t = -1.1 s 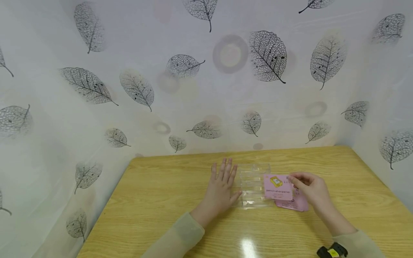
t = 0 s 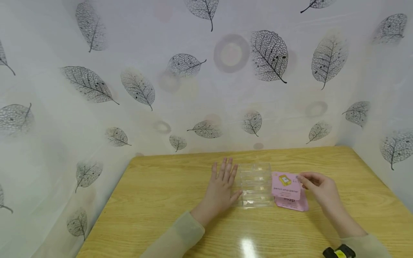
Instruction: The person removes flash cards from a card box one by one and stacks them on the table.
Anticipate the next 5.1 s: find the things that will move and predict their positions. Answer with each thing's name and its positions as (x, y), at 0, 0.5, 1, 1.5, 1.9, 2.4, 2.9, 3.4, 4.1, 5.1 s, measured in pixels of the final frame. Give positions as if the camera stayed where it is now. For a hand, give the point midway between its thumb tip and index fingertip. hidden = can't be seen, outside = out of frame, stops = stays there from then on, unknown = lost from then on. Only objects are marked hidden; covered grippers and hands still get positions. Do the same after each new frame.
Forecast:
pink pencil sharpener flash card: (286, 186) (289, 184) (291, 186) (290, 190) (291, 191) (292, 192) stops

